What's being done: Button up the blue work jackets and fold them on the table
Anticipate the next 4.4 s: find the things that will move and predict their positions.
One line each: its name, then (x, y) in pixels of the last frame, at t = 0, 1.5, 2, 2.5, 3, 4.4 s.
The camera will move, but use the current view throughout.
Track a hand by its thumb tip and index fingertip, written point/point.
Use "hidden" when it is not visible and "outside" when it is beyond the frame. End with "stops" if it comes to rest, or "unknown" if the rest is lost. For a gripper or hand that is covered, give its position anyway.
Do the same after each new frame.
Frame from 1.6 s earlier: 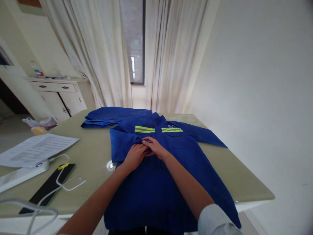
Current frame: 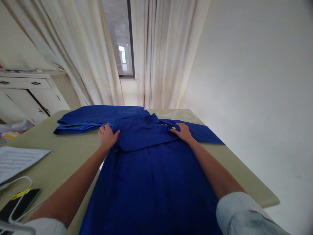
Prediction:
blue work jacket with reflective stripes: (153, 163) (159, 164) (157, 162) (153, 161) (149, 162) (148, 153)
left hand: (120, 130)/(112, 124) (177, 137)/(174, 130) (179, 134)/(176, 128) (141, 140)/(136, 133) (127, 130)/(126, 131) (144, 119)/(142, 115)
right hand: (173, 130)/(174, 127) (217, 139)/(229, 144) (218, 139)/(223, 145) (220, 132)/(224, 125) (153, 145)/(150, 138) (153, 120)/(154, 117)

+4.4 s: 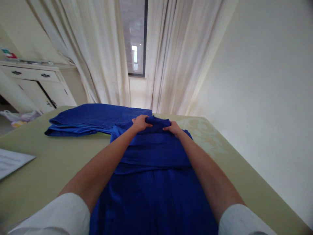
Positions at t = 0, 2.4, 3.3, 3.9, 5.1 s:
blue work jacket with reflective stripes: (153, 170) outside (149, 159) (156, 172) (217, 160)
right hand: (162, 127)/(163, 123) outside (181, 134)/(187, 127) (181, 193)/(177, 189) (234, 161)/(239, 154)

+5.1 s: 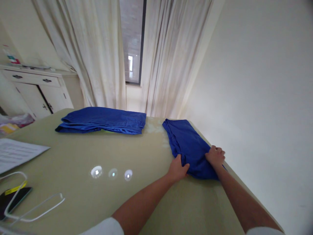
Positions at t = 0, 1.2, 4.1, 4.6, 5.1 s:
blue work jacket with reflective stripes: (191, 147) (184, 139) stops
blue work jacket with reflective stripes: (104, 119) (88, 115) (140, 206) (146, 209) (149, 179)
left hand: (191, 163)/(187, 160) (141, 166)/(139, 161) (64, 218)/(70, 212) (96, 151)/(90, 155) (116, 146)/(109, 140)
right hand: (206, 151)/(210, 146) (118, 122)/(123, 119) (218, 205)/(217, 199) (212, 140)/(213, 141) (198, 157)/(199, 152)

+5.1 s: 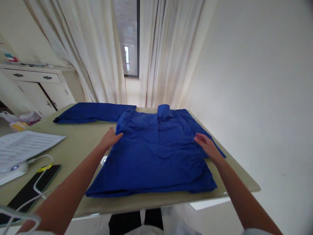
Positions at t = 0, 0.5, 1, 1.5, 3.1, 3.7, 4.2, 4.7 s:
blue work jacket with reflective stripes: (154, 151) (155, 154) (164, 168) (168, 174) (151, 134) (148, 149) (148, 147) (149, 152)
left hand: (124, 133)/(117, 129) (125, 147)/(117, 147) (133, 209)/(128, 187) (145, 213)/(135, 217) (118, 70)/(103, 58) (137, 129)/(136, 124) (139, 127)/(141, 129) unknown
right hand: (195, 138)/(196, 135) (202, 176)/(206, 170) (224, 164)/(221, 160) (217, 163)/(219, 151) (178, 79)/(175, 76) (146, 119)/(145, 120) (151, 113)/(149, 112) (206, 121)/(211, 118)

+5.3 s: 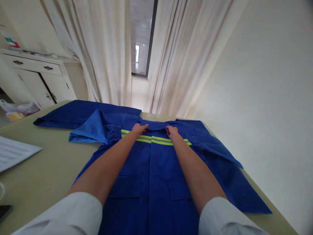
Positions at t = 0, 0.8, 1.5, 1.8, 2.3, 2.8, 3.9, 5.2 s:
blue work jacket with reflective stripes: (151, 170) (150, 171) (150, 174) (151, 175) (151, 177) (152, 176) (151, 183) (151, 182)
left hand: (148, 123)/(145, 122) (149, 138)/(150, 132) (147, 139)/(151, 134) (147, 139)/(151, 137) (153, 147)/(155, 140) (152, 141)/(156, 137) (153, 140)/(156, 139) (156, 143)/(159, 138)
right hand: (165, 123)/(167, 124) (156, 124)/(155, 120) (151, 138)/(151, 133) (157, 141)/(155, 138) (163, 143)/(158, 139) (162, 142)/(156, 139) (156, 140)/(156, 141) (160, 141)/(159, 143)

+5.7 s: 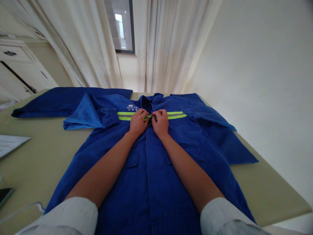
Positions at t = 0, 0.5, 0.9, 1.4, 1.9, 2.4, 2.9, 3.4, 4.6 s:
left hand: (148, 117)/(149, 116) (148, 118)/(151, 118) (147, 117)/(150, 118) (146, 118)/(150, 119) (148, 120)/(152, 118) (150, 119)/(151, 118) (149, 119)/(150, 118) (148, 118)/(149, 118) (147, 125)/(149, 126)
right hand: (154, 116)/(152, 113) (153, 117)/(151, 118) (152, 118)/(150, 118) (153, 118)/(152, 117) (154, 118)/(153, 118) (155, 118)/(155, 119) (153, 117)/(153, 118) (152, 118)/(154, 118) (150, 132)/(151, 129)

